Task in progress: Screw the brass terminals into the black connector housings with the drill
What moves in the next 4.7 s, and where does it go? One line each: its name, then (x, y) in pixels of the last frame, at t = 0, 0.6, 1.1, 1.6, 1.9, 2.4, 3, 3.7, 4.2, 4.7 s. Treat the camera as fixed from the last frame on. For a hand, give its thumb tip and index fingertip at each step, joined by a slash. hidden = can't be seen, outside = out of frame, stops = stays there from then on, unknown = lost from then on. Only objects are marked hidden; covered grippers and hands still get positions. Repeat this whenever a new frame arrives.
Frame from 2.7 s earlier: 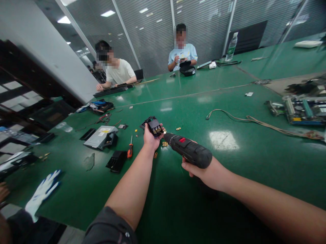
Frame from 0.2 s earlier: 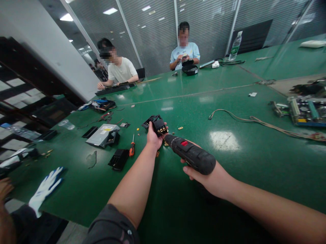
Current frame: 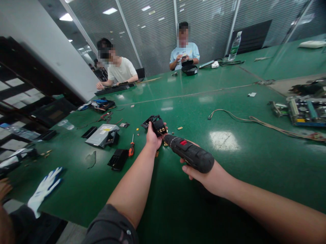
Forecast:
right hand: (182, 166)/(180, 142) (182, 166)/(180, 145) (182, 167)/(179, 145) (182, 168)/(180, 148) (181, 168)/(179, 150) (182, 168)/(181, 153) (181, 168)/(181, 152) (181, 168)/(180, 146) (181, 167)/(180, 147) (182, 167)/(181, 152)

